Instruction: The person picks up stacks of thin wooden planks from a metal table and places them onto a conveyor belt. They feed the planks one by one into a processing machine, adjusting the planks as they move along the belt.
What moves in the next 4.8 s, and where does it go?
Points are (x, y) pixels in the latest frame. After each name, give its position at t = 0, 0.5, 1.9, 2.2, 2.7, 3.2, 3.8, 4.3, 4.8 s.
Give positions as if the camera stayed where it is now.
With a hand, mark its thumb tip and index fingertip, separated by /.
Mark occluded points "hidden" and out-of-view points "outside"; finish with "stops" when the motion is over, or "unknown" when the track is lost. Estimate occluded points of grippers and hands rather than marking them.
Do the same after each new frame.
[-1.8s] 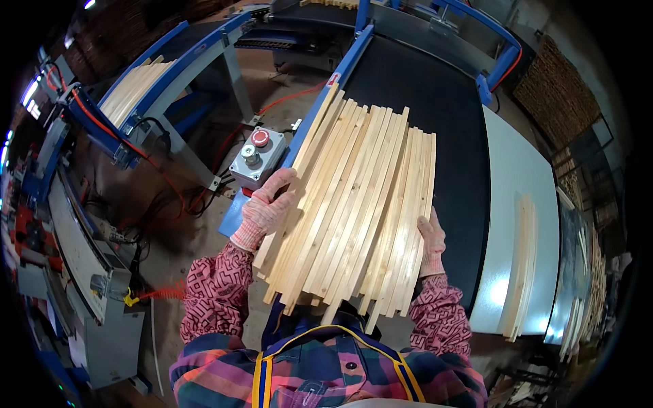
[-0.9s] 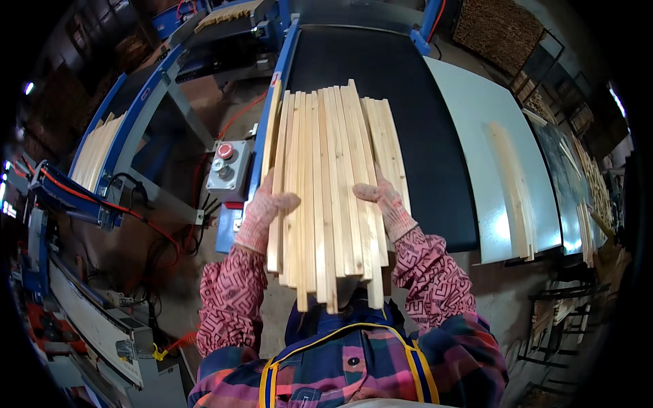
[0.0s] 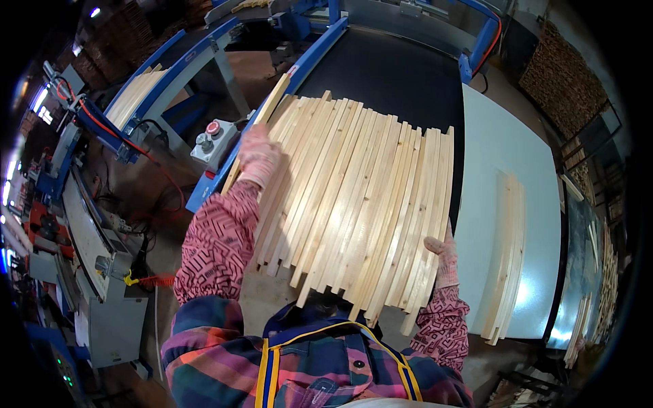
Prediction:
stack of thin wooden planks: (393, 214) (403, 222) (414, 223) stops
narrow bunch of wooden planks: (257, 128) (260, 157) (318, 174) (316, 171) (359, 188) (388, 207) (439, 243) (474, 257) (468, 284)
small bundle of pale wooden strips: (507, 255) (507, 255) (450, 229) (442, 230) (443, 228) hidden hidden hidden hidden
left hand: (281, 142)/(263, 125) (335, 134)/(331, 134) (325, 170)/(311, 165) (322, 166)/(312, 155) (361, 187)/(350, 169) (300, 180)/(289, 164) (241, 148)/(228, 131) (344, 239)/(343, 218) (481, 269)/(472, 246)
right hand: (433, 238)/(444, 219) (449, 260)/(449, 246) (441, 254)/(463, 242) (462, 258)/(469, 255) (338, 230)/(366, 222) (383, 227)/(389, 226) (427, 285)/(426, 267) (460, 288)/(473, 283) (462, 321)/(467, 313)

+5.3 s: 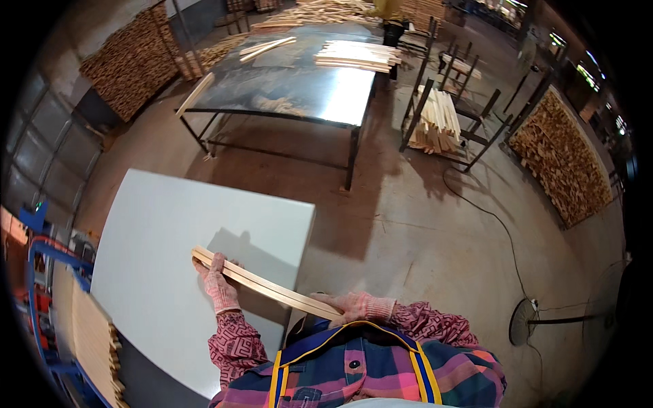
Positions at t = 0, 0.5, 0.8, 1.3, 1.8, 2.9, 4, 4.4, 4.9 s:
narrow bunch of wooden planks: (265, 288) (315, 199) (346, 130) (350, 79) (345, 97) (352, 80) hidden hidden hidden
wide stack of thin wooden planks: (357, 56) (357, 56) (357, 56) (357, 56) (357, 56) (356, 60) (355, 88) (374, 105) (370, 112)
left hand: (218, 256)/(197, 256) (263, 153)/(258, 152) (319, 104)/(294, 109) (368, 87)/(363, 89) (352, 92)/(346, 97) (366, 75)/(351, 87) (332, 104)/(321, 111) (370, 132)/(357, 137) (378, 132)/(360, 138)
right hand: (327, 328)/(314, 296) (368, 244)/(360, 226) (394, 168)/(382, 151) (380, 97)/(376, 92) (390, 84)/(391, 89) (365, 49)/(370, 53) (378, 76)/(374, 72) (397, 93)/(386, 93) (393, 98)/(379, 95)

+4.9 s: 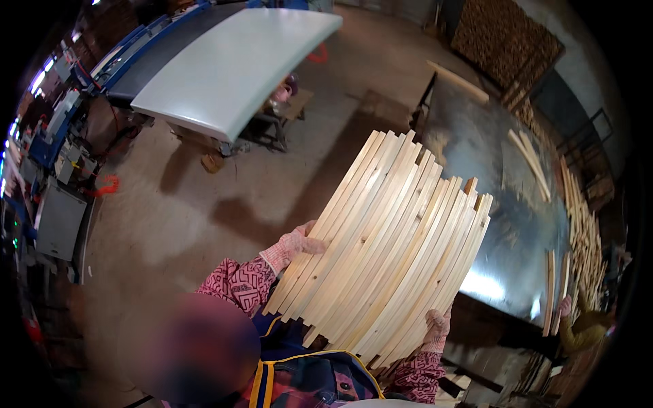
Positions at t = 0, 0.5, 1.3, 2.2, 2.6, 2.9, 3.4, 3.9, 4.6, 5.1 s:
wide stack of thin wooden planks: (383, 250) (387, 250) (402, 288) (396, 264) (250, 163) (193, 139) (200, 136) (200, 136) hidden hidden
left hand: (325, 248)/(327, 226) (321, 236)/(314, 210) (369, 378)/(370, 335) (278, 315)/(294, 271) (172, 216)/(181, 180) (136, 183)/(130, 168) (224, 274)/(218, 254) (238, 369)/(245, 362) outside outside
right hand: (432, 314)/(445, 291) (436, 270)/(447, 247) (454, 279)/(460, 254) (470, 295)/(467, 286) (323, 187)/(357, 167) (242, 155)/(282, 135) (256, 249)/(265, 240) (304, 400)/(321, 395) outside outside

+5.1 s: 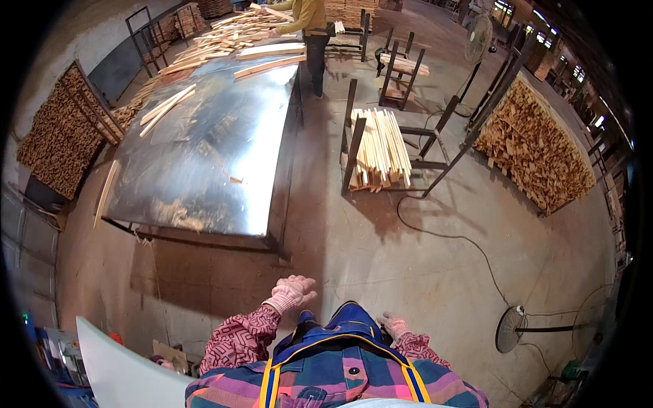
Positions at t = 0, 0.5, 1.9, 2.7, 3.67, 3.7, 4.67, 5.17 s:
medium stack of thin wooden planks: (271, 50) (271, 50) (271, 50) (271, 50) (265, 66) (264, 66) (252, 53) (274, 93)
small bundle of wooden strips: (269, 67) (269, 67) (269, 67) (260, 63) (270, 53) stops
left hand: (316, 298)/(312, 284) (338, 210)/(332, 206) (291, 84)/(287, 91) (270, 75)/(253, 81) (261, 69)/(250, 77) (260, 67)/(250, 78) (253, 59)/(236, 61) (281, 107)/(272, 107)
right hand: (378, 321)/(382, 316) (382, 211)/(386, 212) (306, 58)/(309, 62) (295, 76)/(301, 77) (269, 63)/(275, 65) (268, 64)/(275, 65) (259, 56)/(254, 53) (302, 94)/(291, 95)

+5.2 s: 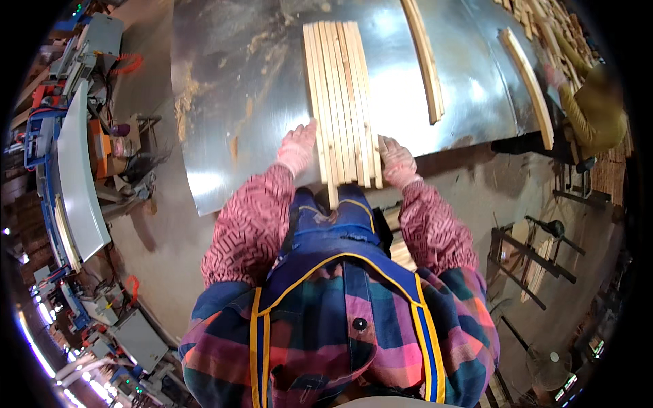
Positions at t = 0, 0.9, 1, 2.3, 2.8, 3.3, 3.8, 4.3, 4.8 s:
medium stack of thin wooden planks: (343, 107) (328, 110) (325, 114) (100, 212) (81, 222) (81, 229) (81, 229) hidden hidden
left hand: (303, 145)/(302, 125) (320, 181)/(292, 148) (318, 185)/(287, 151) (105, 247)/(108, 249) (87, 252)/(86, 253) (105, 267)/(97, 264) (146, 267)/(146, 255) (175, 268)/(183, 256) (234, 282)/(251, 271)
right hand: (376, 157)/(371, 134) (337, 161)/(338, 152) (331, 161)/(334, 147) (109, 228)/(105, 209) (86, 240)/(87, 229) (83, 236)/(87, 236) (136, 264)/(136, 254) (198, 272)/(212, 266) (252, 251)/(267, 246)

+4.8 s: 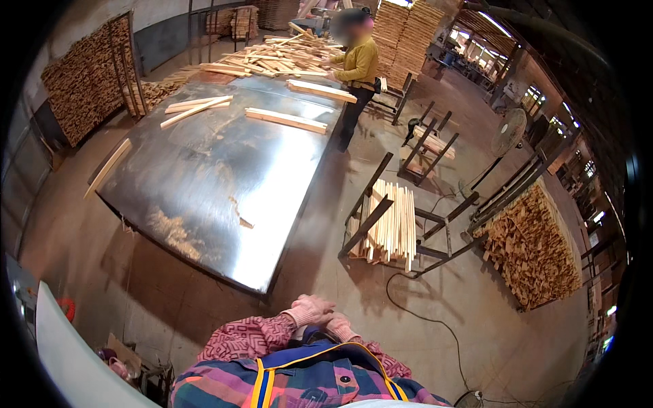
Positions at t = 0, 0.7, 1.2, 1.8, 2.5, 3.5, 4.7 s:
bundle of several wooden planks: (321, 91) (321, 91) (321, 91) (321, 91) (316, 92) (282, 121) (273, 166)
left hand: (332, 320)/(330, 307) (327, 237)/(319, 234) (328, 195)/(322, 193) (316, 161)/(310, 164) (320, 148)/(313, 152) (330, 215)/(320, 225) (380, 201)/(378, 211)
right hand: (315, 322)/(319, 314) (357, 235)/(359, 240) (341, 203)/(342, 210) (338, 126)/(340, 123) (330, 110)/(331, 98) (289, 121)/(279, 139) (277, 169)/(267, 162)

